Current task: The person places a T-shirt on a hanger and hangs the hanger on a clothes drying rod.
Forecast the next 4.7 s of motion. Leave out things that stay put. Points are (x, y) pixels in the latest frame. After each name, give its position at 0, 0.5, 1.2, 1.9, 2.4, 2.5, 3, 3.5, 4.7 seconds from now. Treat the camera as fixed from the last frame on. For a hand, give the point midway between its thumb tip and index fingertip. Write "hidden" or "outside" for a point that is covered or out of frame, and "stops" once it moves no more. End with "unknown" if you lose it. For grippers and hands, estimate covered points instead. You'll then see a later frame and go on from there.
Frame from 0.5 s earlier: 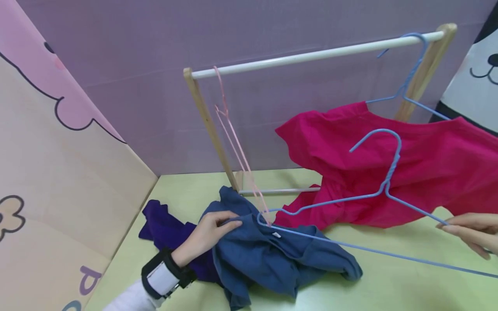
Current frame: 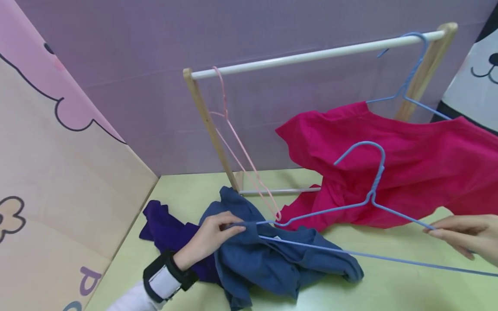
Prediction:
blue wire hanger: (370, 201) (351, 215) (323, 223) (288, 230) (275, 230) (271, 231) (273, 232) (267, 225) (258, 217)
slate blue T-shirt: (272, 256) (273, 262) (274, 263) (274, 263) (274, 263) (274, 264) (273, 267) (273, 265) (271, 262)
left hand: (246, 228) (251, 243) (256, 247) (263, 243) (268, 240) (269, 240) (272, 240) (265, 231) (256, 222)
right hand: (433, 229) (412, 237) (378, 242) (341, 244) (326, 245) (323, 245) (321, 246) (347, 219) (339, 277)

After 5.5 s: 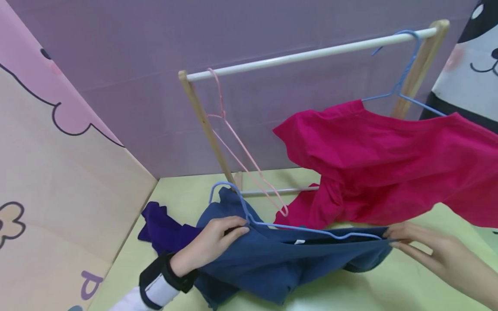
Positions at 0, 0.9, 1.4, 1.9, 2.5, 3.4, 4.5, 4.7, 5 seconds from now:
blue wire hanger: (252, 223) (262, 227) (273, 222) (282, 226) (286, 226) (345, 220) (371, 175) (371, 160) (375, 125)
slate blue T-shirt: (280, 262) (277, 262) (278, 259) (282, 261) (286, 264) (327, 260) (353, 237) (356, 223) (361, 197)
left hand: (252, 228) (263, 234) (272, 229) (280, 232) (277, 234) (274, 239) (259, 237) (256, 239) (256, 241)
right hand: (390, 247) (336, 234) (323, 229) (315, 228) (335, 243) (412, 244) (444, 210) (444, 195) (448, 163)

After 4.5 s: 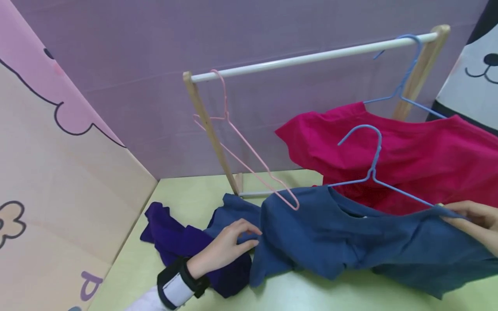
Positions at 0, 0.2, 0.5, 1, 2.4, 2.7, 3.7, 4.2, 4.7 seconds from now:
blue wire hanger: (372, 176) (372, 162) (376, 127) (375, 85) (362, 101) stops
slate blue T-shirt: (354, 238) (357, 224) (362, 199) (361, 172) (358, 176) stops
dark purple T-shirt: (191, 245) (191, 245) (191, 245) (191, 245) (191, 245) (191, 245) (204, 239) (222, 236) (267, 238)
left hand: (261, 237) (259, 240) (258, 241) (255, 241) (226, 241) (227, 250) (219, 263) (223, 244) (246, 233)
right hand: (444, 212) (445, 197) (449, 165) (436, 123) (432, 135) (424, 154) unknown

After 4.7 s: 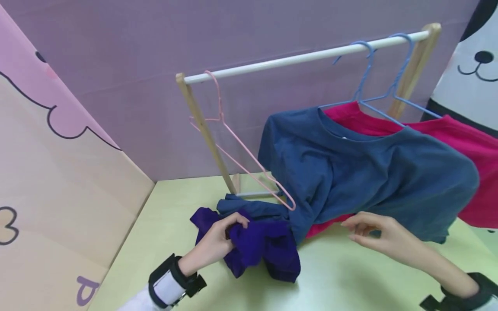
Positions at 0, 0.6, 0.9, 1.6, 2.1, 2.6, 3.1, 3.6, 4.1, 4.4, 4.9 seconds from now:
dark purple T-shirt: (254, 242) (268, 245) (273, 246) (279, 244) (285, 245) (293, 242) (301, 243) (300, 246) (296, 248) (292, 246) (283, 247)
left hand: (243, 235) (266, 232) (263, 230) (260, 230) (258, 234) (252, 223) (249, 218) (251, 236) (250, 228) (248, 220) (244, 213)
right hand: (346, 231) (299, 235) (305, 232) (313, 224) (324, 222) (339, 216) (350, 213) (349, 213) (344, 215) (333, 202) (293, 184)

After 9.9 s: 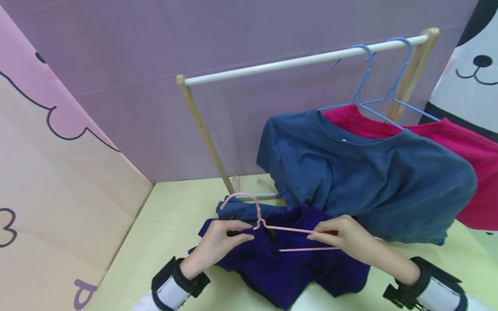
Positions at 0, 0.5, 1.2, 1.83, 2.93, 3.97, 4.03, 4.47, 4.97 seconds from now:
pink wire hanger: (261, 225) (252, 224) (251, 229) (237, 219) (241, 217) (253, 218) (253, 217) (255, 213) (265, 217)
left hand: (254, 232) (247, 230) (245, 232) (235, 225) (234, 225) (245, 225) (245, 225) (249, 221) (263, 222)
right hand: (314, 239) (325, 223) (302, 231) (320, 226) (345, 227) (332, 231) (334, 235) (331, 235) (319, 231)

